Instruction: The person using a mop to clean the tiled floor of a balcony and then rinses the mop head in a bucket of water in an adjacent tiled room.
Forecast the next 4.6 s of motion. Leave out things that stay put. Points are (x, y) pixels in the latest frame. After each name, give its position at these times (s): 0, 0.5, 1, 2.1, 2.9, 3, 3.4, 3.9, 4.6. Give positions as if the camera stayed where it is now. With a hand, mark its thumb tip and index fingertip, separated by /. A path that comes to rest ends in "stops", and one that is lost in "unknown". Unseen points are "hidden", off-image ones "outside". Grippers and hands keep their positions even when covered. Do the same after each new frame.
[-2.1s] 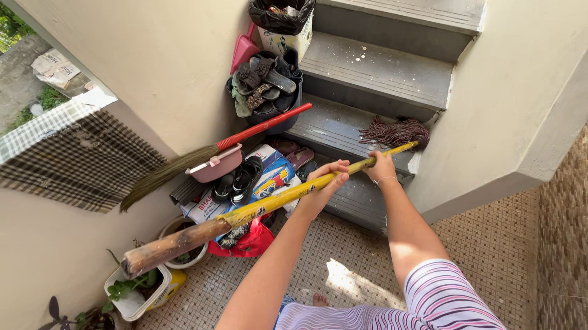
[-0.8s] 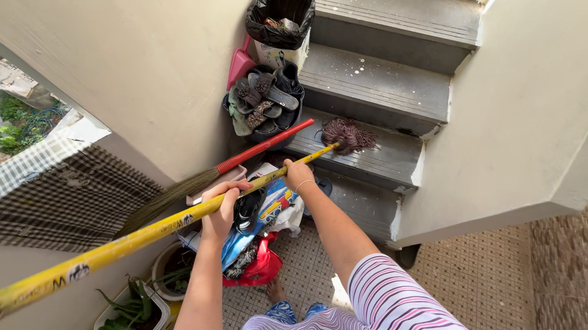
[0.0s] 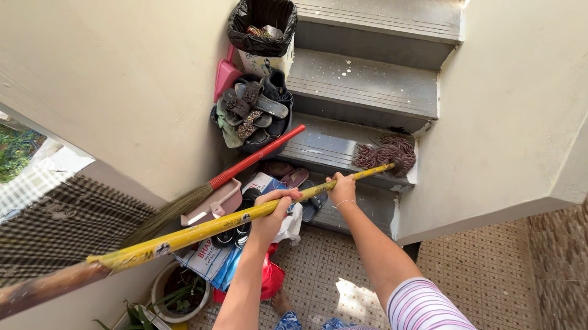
yellow-handled string mop: (312, 191) (243, 205) (300, 232) (316, 277) (346, 305) (334, 317) outside outside outside
left hand: (288, 199)/(297, 199) (203, 237)/(214, 230) (273, 256)/(284, 250) (314, 310)/(321, 304) outside/(359, 324) outside outside outside outside
right hand: (326, 180)/(334, 181) (253, 201)/(254, 192) (313, 223)/(315, 217) (314, 268)/(316, 260) (339, 306)/(343, 292) (327, 315)/(330, 300) (315, 312)/(320, 308) outside/(290, 329) outside

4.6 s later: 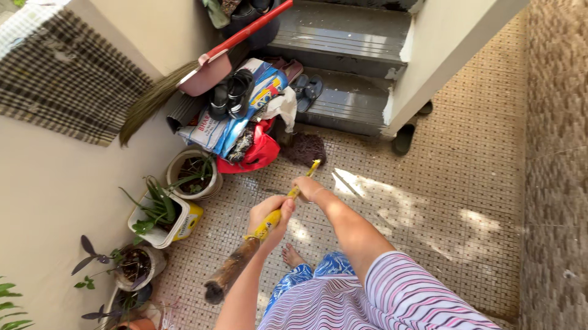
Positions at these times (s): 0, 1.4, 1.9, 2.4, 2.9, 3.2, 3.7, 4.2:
yellow-handled string mop: (289, 197) (284, 286) outside (303, 314) (275, 290) (270, 272) (327, 285) (389, 298)
left hand: (291, 203)/(293, 204) (271, 314)/(283, 315) outside outside (279, 321)/(283, 319) (271, 301)/(274, 295) (353, 320)/(354, 319) (423, 315)/(418, 315)
right hand: (293, 190)/(294, 193) (293, 268)/(290, 262) (280, 317)/(274, 309) (304, 288)/(301, 280) (274, 270)/(271, 267) (267, 255)/(267, 254) (314, 265)/(313, 262) (372, 277)/(365, 279)

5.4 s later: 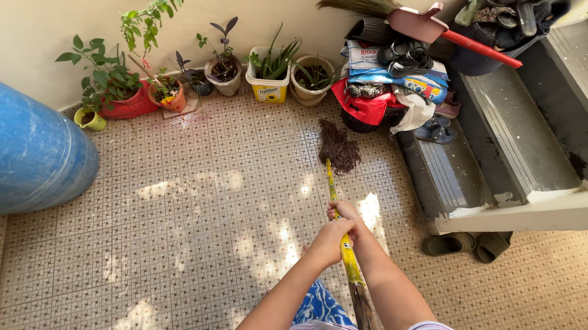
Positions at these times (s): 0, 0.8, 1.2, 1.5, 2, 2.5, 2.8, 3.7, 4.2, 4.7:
yellow-handled string mop: (336, 216) (314, 170) (334, 218) (348, 251) (346, 215) (345, 186) (343, 204) (365, 192) (348, 189) (322, 226)
left hand: (349, 241)/(351, 235) (321, 172)/(325, 176) (346, 239)/(347, 238) (366, 282)/(368, 277) (361, 234)/(360, 231) (358, 193)/(357, 189) (357, 211)/(358, 210) (385, 203)/(382, 197) (367, 196)/(363, 196) (329, 247)/(327, 247)
right hand: (327, 201)/(330, 204) (310, 160)/(310, 163) (324, 200)/(328, 206) (340, 231)/(343, 239) (333, 197)/(338, 201) (333, 175)/(336, 175) (330, 185)/(331, 187) (354, 179)/(354, 182) (341, 176)/(331, 173) (327, 212)/(316, 217)

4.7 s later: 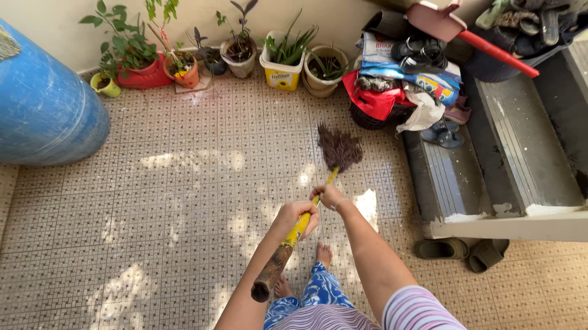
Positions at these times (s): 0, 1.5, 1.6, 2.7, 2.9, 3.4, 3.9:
yellow-handled string mop: (313, 204) (310, 83) (302, 77) (296, 127) (296, 109) (262, 69) (283, 98)
left hand: (315, 218)/(313, 218) (311, 39)/(302, 42) (302, 32)/(296, 35) (295, 91)/(285, 97) (290, 72)/(284, 78) (263, 31)/(256, 35) (277, 59)/(276, 66)
right hand: (321, 194)/(310, 198) (313, 108)/(315, 108) (309, 100)/(310, 100) (307, 152)/(309, 151) (306, 133)/(308, 132) (270, 91)/(272, 89) (295, 121)/(295, 122)

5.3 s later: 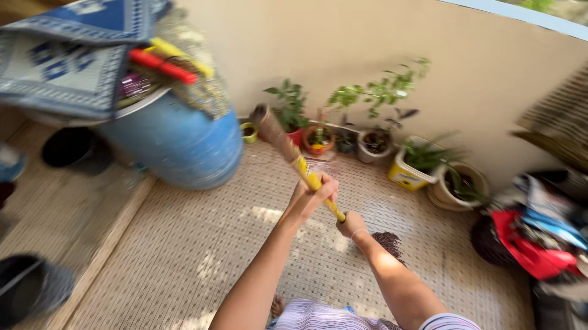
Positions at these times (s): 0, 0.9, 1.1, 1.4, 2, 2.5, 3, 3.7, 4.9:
yellow-handled string mop: (329, 204) (83, 149) (1, 142) outside outside outside outside outside outside
left hand: (336, 188)/(332, 192) (78, 149)/(75, 150) outside outside outside outside outside outside outside
right hand: (337, 222)/(340, 221) (98, 172)/(97, 164) (22, 166)/(16, 160) outside outside outside outside outside outside

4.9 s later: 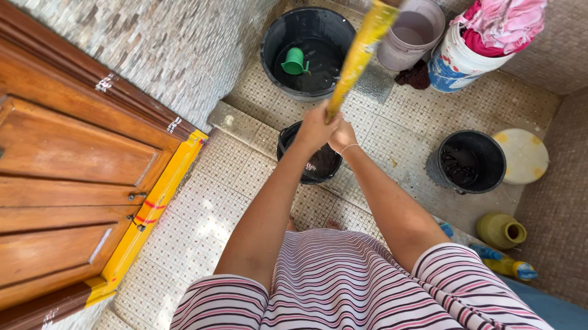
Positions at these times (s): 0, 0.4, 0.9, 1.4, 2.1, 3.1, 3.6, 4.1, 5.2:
yellow-handled string mop: (336, 103) (331, 67) (340, 98) (363, 98) (384, 108) (364, 109) (398, 78) (385, 113) (379, 109)
left hand: (341, 115)/(334, 109) (349, 58)/(333, 59) (338, 113)/(331, 102) (340, 125)/(330, 110) (343, 144)/(337, 134) (322, 141)/(315, 136) (324, 151)/(318, 147) (311, 165)/(305, 161) (305, 163)/(300, 161)
right hand: (325, 123)/(325, 123) (323, 97)/(323, 95) (316, 125)/(317, 116) (347, 106)/(346, 107) (360, 116)/(363, 120) (354, 108)/(359, 115) (384, 73)/(392, 90) (357, 119)/(363, 117) (352, 103)/(355, 117)

